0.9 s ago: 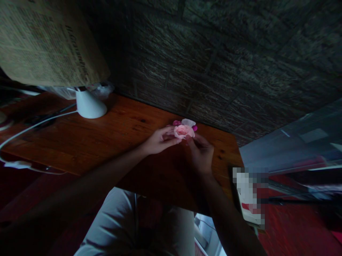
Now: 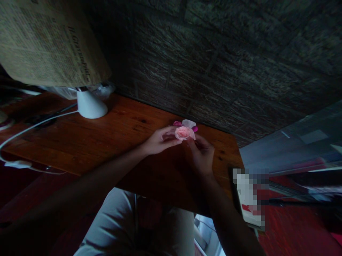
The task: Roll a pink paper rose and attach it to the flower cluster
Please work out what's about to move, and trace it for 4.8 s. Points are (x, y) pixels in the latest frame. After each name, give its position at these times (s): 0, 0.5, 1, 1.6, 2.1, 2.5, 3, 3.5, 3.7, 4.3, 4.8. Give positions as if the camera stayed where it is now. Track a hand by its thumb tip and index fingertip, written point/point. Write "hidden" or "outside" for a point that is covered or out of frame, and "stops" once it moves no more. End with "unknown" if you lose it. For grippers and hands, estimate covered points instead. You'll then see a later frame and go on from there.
left hand: (181, 143)/(184, 131) (181, 142)/(182, 128) (178, 137)/(183, 125) (179, 137)/(183, 126) (179, 136)/(183, 125) (178, 135)/(182, 124) (178, 136)/(181, 123) (180, 141)/(178, 128) (180, 141)/(178, 128) (180, 140)/(180, 125) (181, 140)/(180, 126)
right hand: (188, 138)/(187, 134) (192, 136)/(190, 134) (196, 134)/(194, 134) (190, 136)/(188, 133) (191, 135)/(189, 133) (189, 136)/(187, 133) (187, 138)/(187, 133) (187, 139)/(187, 133) (187, 139)/(187, 133) (191, 136)/(185, 132) (188, 136)/(188, 130)

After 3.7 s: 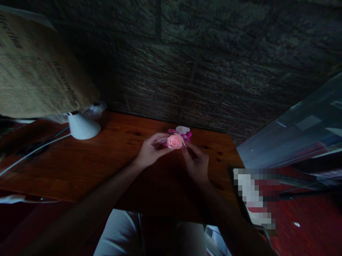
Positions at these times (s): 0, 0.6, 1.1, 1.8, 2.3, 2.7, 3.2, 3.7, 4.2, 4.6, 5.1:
left hand: (174, 150)/(171, 137) (174, 149)/(172, 134) (175, 149)/(173, 135) (174, 149)/(174, 135) (174, 150)/(176, 136) (176, 152)/(179, 141) (172, 149)/(176, 139) (174, 149)/(173, 138) stops
right hand: (181, 147)/(180, 141) (184, 144)/(178, 141) (181, 144)/(180, 138) (183, 143)/(181, 139) (186, 142)/(183, 141) (190, 139)/(186, 140) (190, 138)/(188, 140) (184, 142)/(186, 141) (177, 148)/(177, 141) (178, 148)/(178, 139) (185, 142)/(183, 138)

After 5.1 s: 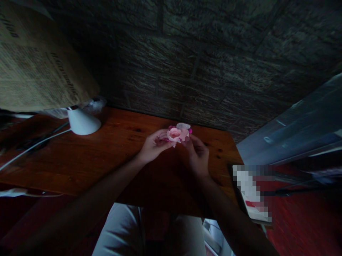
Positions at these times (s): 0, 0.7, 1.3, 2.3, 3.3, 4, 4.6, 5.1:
left hand: (175, 144)/(174, 132) (175, 142)/(174, 132) (175, 143)/(176, 135) (177, 143)/(179, 140) (176, 143)/(175, 136) (177, 144)/(172, 135) (177, 148)/(175, 133) (178, 147)/(176, 134)
right hand: (186, 139)/(184, 134) (179, 143)/(178, 136) (179, 142)/(180, 139) (179, 143)/(181, 143) (176, 146)/(173, 137) (177, 145)/(173, 139) (180, 142)/(177, 136) (184, 139)/(179, 138)

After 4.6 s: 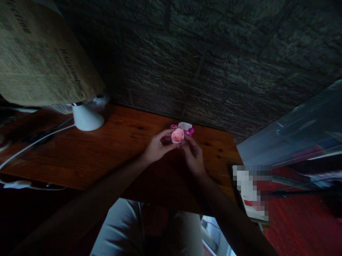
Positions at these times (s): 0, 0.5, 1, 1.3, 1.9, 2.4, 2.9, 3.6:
light pink paper rose: (177, 136) (179, 137) (179, 139) (181, 141) (181, 140) (182, 142) (178, 137) (178, 137)
left hand: (180, 146)/(178, 132) (180, 146)/(178, 133) (179, 145)/(178, 134) (178, 145)/(180, 136) (180, 146)/(179, 137) (181, 149)/(182, 139) (179, 144)/(178, 135) (175, 138)/(175, 133)
right hand: (182, 141)/(179, 135) (186, 138)/(181, 137) (184, 139)/(181, 137) (182, 140)/(182, 138) (184, 139)/(183, 136) (185, 139)/(183, 138) (185, 140)/(188, 132) (185, 139)/(186, 135)

